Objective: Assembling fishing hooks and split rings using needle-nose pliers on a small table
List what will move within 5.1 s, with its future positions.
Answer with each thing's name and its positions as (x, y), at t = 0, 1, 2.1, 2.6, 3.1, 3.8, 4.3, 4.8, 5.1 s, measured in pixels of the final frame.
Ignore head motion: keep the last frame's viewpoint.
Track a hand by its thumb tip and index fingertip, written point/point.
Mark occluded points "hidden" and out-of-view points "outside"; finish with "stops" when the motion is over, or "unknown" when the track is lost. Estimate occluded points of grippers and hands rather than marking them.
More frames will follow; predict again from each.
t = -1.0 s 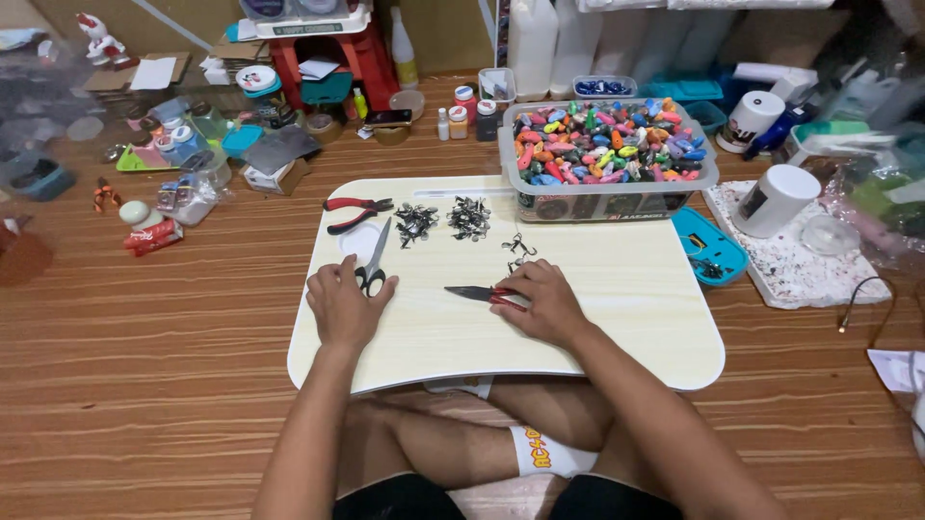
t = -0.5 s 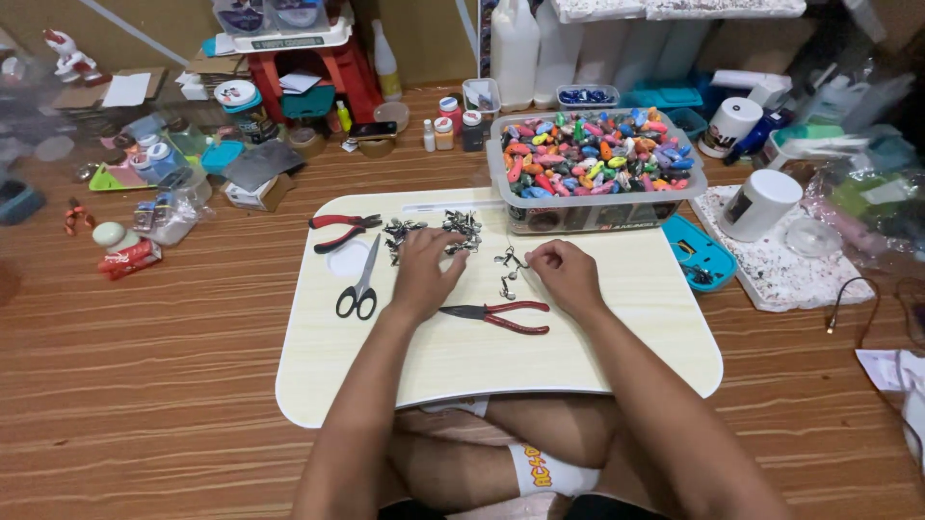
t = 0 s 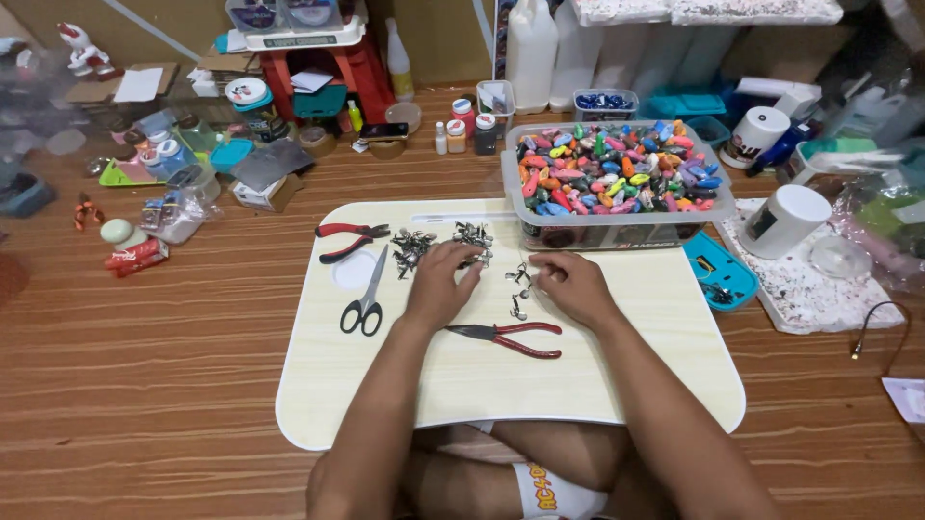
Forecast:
left hand: (479, 267)/(484, 252) (416, 256)/(413, 239) (434, 262)/(435, 247) (433, 259)/(432, 253) (442, 248)/(440, 247) (473, 261)/(469, 257) (479, 270)/(475, 267) stops
right hand: (541, 284)/(532, 262) (514, 275)/(520, 268) (505, 283)/(509, 280) (503, 284)/(509, 280) (532, 277)/(524, 269) (509, 279)/(517, 272) (505, 284)/(513, 283) (509, 277)/(511, 270) (501, 254)/(505, 257)

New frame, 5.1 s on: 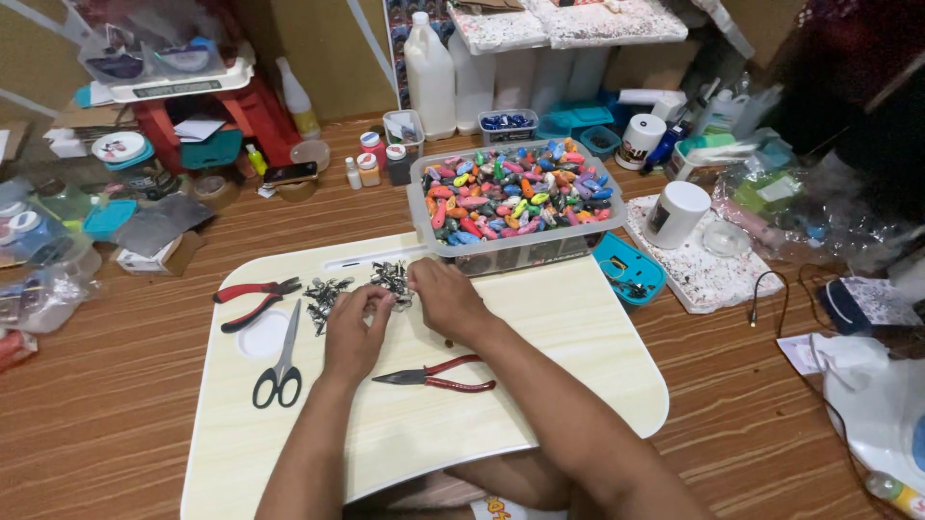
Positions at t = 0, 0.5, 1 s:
small metal split ring: (410, 286) (417, 266) (394, 282)
left hand: (393, 302)/(390, 300) (385, 288)/(387, 279) (388, 288)/(383, 275)
right hand: (410, 282)/(415, 284) (416, 271)/(412, 260) (401, 288)/(392, 284)

